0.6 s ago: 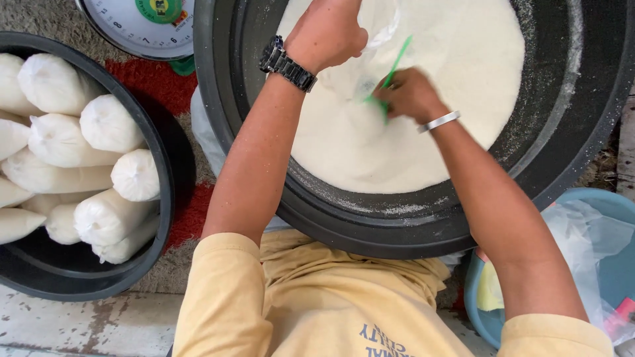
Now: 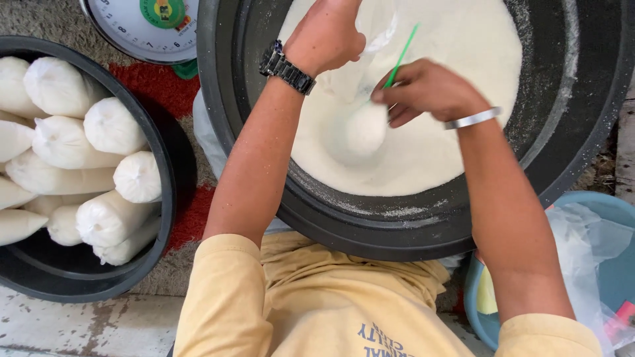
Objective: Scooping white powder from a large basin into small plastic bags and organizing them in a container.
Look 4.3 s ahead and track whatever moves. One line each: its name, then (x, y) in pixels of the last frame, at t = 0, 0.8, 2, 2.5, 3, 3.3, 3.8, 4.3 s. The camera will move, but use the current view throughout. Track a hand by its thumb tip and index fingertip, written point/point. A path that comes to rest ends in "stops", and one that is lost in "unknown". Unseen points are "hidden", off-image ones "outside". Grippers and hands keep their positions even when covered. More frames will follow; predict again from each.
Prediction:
green plastic scoop: (372, 115) (409, 16) (410, 19) (406, 20) (409, 18) (405, 18) (408, 17) (409, 15)
small clear plastic bag: (369, 48) (363, 56) (364, 59) stops
left hand: (349, 45)/(356, 18) (353, 46)/(370, 5) (355, 46)/(368, 9) (354, 48)/(373, 2) stops
right hand: (378, 99)/(376, 100) outside outside outside (440, 2)/(443, 13) (437, 3)/(442, 14) (436, 3)/(441, 18) (429, 7)/(437, 6)

